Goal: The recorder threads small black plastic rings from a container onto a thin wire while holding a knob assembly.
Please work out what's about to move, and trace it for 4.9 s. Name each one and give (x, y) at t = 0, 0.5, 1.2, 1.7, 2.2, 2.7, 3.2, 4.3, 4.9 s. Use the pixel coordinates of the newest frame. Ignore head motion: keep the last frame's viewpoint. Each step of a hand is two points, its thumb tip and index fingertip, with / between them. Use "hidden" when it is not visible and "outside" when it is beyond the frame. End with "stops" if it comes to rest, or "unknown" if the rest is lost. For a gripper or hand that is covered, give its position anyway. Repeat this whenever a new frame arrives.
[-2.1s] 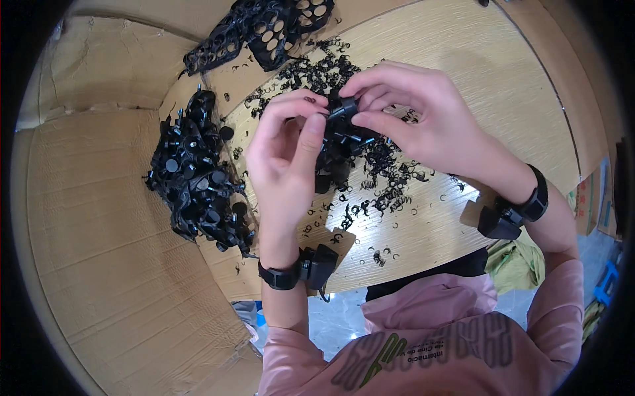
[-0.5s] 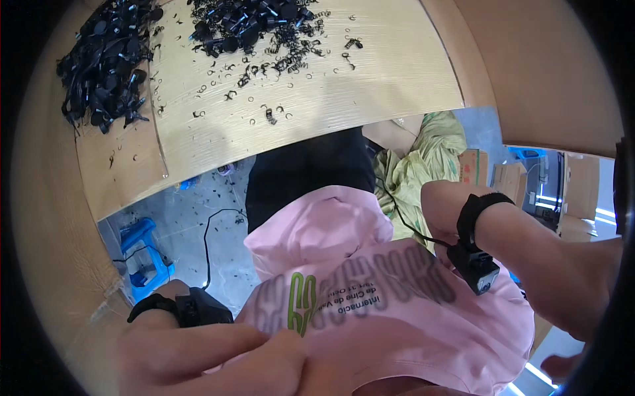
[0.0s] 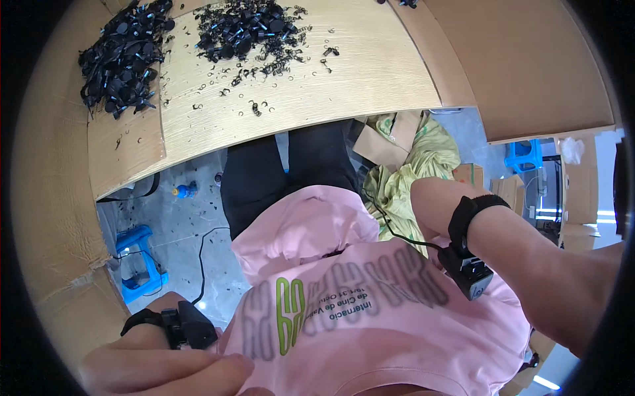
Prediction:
black rubber knob with threaded bolt: (277, 25) (276, 21) (276, 20) hidden outside hidden outside outside outside
left hand: outside (220, 382)/(180, 353) outside outside outside outside outside unknown

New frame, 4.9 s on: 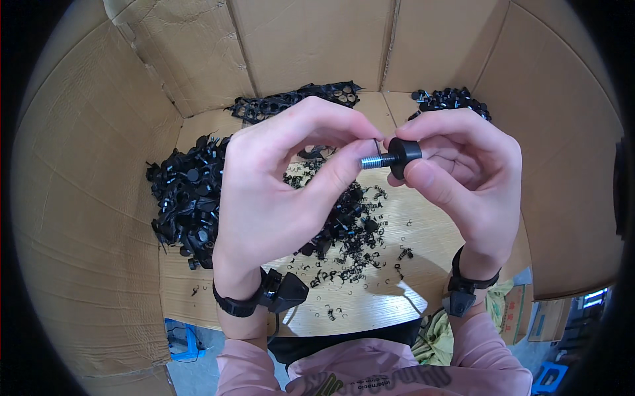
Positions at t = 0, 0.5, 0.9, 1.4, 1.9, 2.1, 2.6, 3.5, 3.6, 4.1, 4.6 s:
black rubber knob with threaded bolt: (398, 158) (415, 131) (396, 134) (402, 136) (408, 150) (400, 150) (419, 139) (412, 144) (415, 126) (432, 118) (417, 151)
thin black rubber strand: hidden hidden hidden hidden hidden hidden (362, 122) (385, 133) (365, 115) (327, 84) (347, 94)
left hand: (367, 155)/(365, 127) (357, 156)/(360, 132) (370, 153)/(369, 125) (380, 157)/(378, 125) (367, 152)/(374, 131) (352, 154)/(357, 132) (319, 123)/(317, 117) (352, 134)/(367, 120) (323, 117)/(331, 103) (253, 86)/(255, 72) (390, 159)/(392, 127)
right hand: (413, 169)/(411, 124) (426, 158)/(437, 105) (403, 167)/(414, 121) (406, 171)/(423, 122) (416, 176)/(426, 130) (410, 177)/(416, 130) (428, 166)/(436, 121) (424, 162)/(430, 123) (421, 150)/(429, 112) (443, 142)/(459, 103) (432, 169)/(441, 118)

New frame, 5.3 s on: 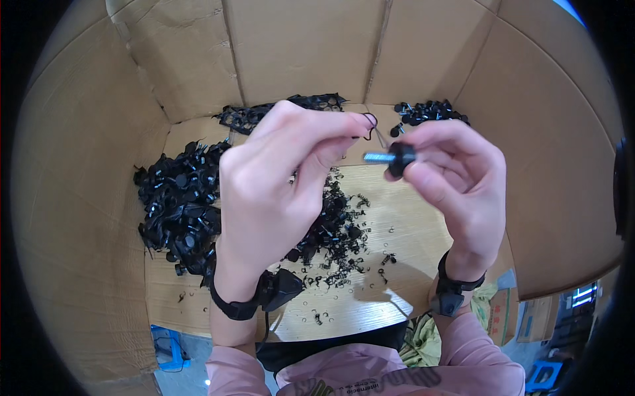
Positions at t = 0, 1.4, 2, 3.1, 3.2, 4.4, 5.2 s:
black rubber knob with threaded bolt: hidden hidden (331, 201) (381, 163) (381, 164) (388, 156) (382, 165)
left hand: (334, 133)/(351, 127) (277, 138)/(273, 127) (300, 150)/(295, 144) (353, 179)/(353, 145) (353, 180)/(353, 146) (339, 155)/(354, 130) (350, 173)/(359, 154)
right hand: (413, 168)/(411, 132) (314, 219)/(308, 202) (331, 210)/(327, 198) (382, 193)/(408, 152) (382, 194)/(409, 152) (401, 158)/(396, 127) (396, 160)/(387, 138)

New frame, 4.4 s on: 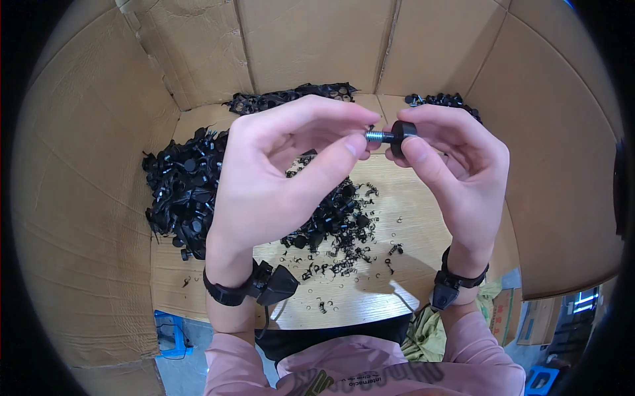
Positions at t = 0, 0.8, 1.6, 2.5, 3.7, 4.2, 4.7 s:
black rubber knob with threaded bolt: (398, 139) (392, 148) (394, 142) (384, 148) (381, 154) (379, 150) (401, 134)
left hand: (349, 135)/(364, 112) (359, 154)/(369, 136) (346, 139)/(362, 114) (360, 152)/(360, 135) (352, 162)/(352, 143) (352, 162)/(353, 141) (330, 136)/(329, 108)
right hand: (411, 141)/(407, 110) (406, 142)/(398, 121) (404, 158)/(407, 116) (391, 176)/(396, 140) (386, 182)/(390, 152) (385, 180)/(391, 144) (410, 154)/(416, 116)

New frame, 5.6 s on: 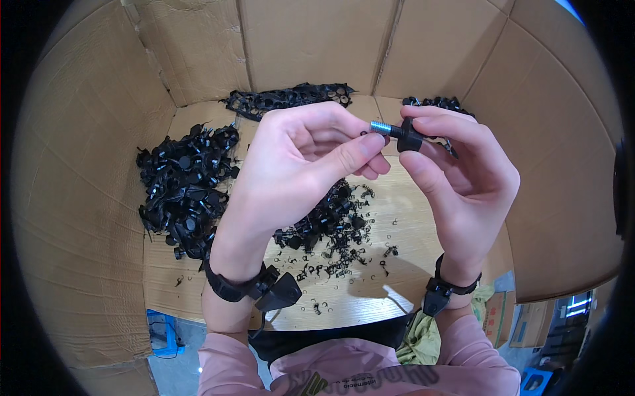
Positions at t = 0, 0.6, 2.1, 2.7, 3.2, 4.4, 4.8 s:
black rubber knob with threaded bolt: (404, 135) (447, 118) (400, 127) (421, 129) (475, 118) hidden hidden
black rubber knob with threaded bolt: hidden hidden hidden hidden hidden (339, 158) (370, 134)
thin black rubber strand: (368, 134) (301, 79) (390, 160) (401, 164) hidden hidden hidden
left hand: (377, 140)/(380, 139) (180, 69)/(191, 66) (378, 152)/(378, 144) (377, 154)/(378, 142) (315, 136)/(312, 128) (298, 118)/(303, 100) (331, 142)/(337, 129)
right hand: (408, 157)/(421, 118) (450, 133)/(462, 103) (404, 136)/(409, 111) (423, 141)/(431, 106) (494, 114)/(465, 99) (348, 170)/(343, 152) (378, 149)/(381, 117)

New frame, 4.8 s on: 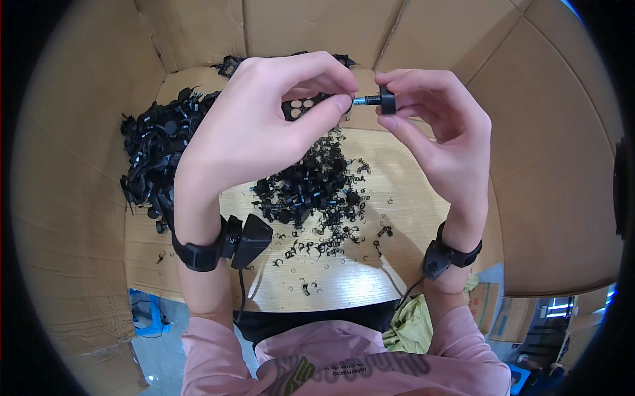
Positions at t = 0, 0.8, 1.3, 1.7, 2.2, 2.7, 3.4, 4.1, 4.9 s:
black rubber knob with threaded bolt: (382, 100) (394, 102) (388, 108) (395, 102) (401, 100) (424, 90) (420, 102) (477, 80) (412, 120)
thin black rubber strand: hidden hidden hidden hidden hidden (391, 104) (391, 107) (329, 43) (396, 88)
left hand: (338, 104)/(345, 91) (353, 109)/(354, 93) (349, 93)/(351, 83) (361, 98)/(369, 88) (373, 110)/(376, 80) (368, 119)/(376, 81) (382, 114)/(387, 68) (196, 37)/(195, 34) (386, 87)/(387, 68)
right hand: (390, 117)/(396, 82) (397, 126)/(410, 81) (391, 133)/(403, 90) (395, 135)/(413, 95) (406, 129)/(419, 109) (430, 114)/(450, 80) (433, 120)/(446, 81) (480, 94)/(489, 73) (428, 134)/(439, 90)

